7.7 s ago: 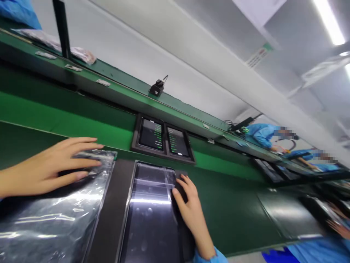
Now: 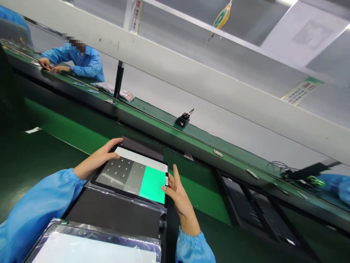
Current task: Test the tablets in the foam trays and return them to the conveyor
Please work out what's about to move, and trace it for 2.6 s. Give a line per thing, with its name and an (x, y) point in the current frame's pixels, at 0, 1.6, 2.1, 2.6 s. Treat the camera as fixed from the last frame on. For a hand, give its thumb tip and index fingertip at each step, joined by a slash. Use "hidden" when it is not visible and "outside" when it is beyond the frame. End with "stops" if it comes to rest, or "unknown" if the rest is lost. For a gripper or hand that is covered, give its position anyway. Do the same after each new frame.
black foam tray with two tablets: (118, 208) (101, 216) (99, 220) (104, 221)
right hand: (163, 184)/(173, 163) outside/(172, 253) outside outside

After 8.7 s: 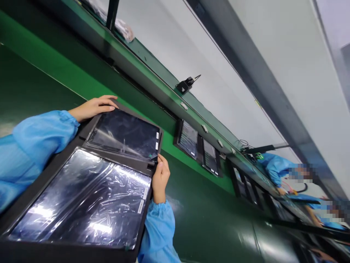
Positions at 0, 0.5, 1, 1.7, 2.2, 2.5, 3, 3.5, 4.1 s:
black foam tray with two tablets: (107, 168) (107, 170) (103, 169) (113, 168) (114, 168) (114, 166) (118, 168) (116, 166) (109, 164)
left hand: (117, 109)/(118, 110) (112, 109)/(117, 105) (113, 108)/(118, 105) (101, 101)/(110, 97) unknown
right hand: (162, 161)/(155, 155) (90, 171)/(95, 153) (83, 160)/(89, 150) (173, 132)/(167, 131) (171, 143)/(164, 141) (170, 143)/(162, 141) (173, 143)/(163, 141) (173, 146)/(164, 142) (162, 158)/(156, 151)

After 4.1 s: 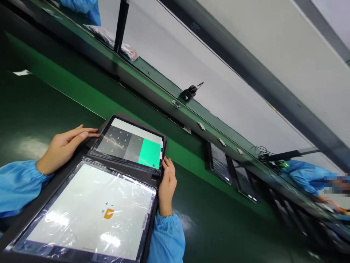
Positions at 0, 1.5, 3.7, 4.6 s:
left hand: (90, 133)/(96, 131) (118, 125)/(118, 113) (57, 191)/(78, 169) (49, 169)/(74, 156)
right hand: (166, 168)/(160, 161) (160, 157)/(169, 148) (136, 235)/(163, 201) (137, 231)/(163, 202)

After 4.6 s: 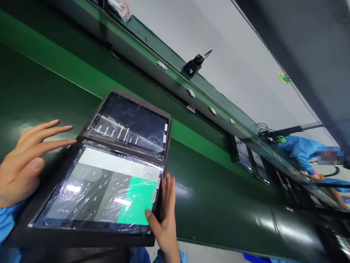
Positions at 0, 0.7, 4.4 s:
black foam tray with two tablets: (118, 157) (119, 159) (231, 138)
left hand: (50, 155)/(73, 139) (91, 140)/(107, 129) (138, 101)/(137, 97)
right hand: (149, 204)/(172, 179) (136, 215)/(142, 194) (202, 160)/(200, 152)

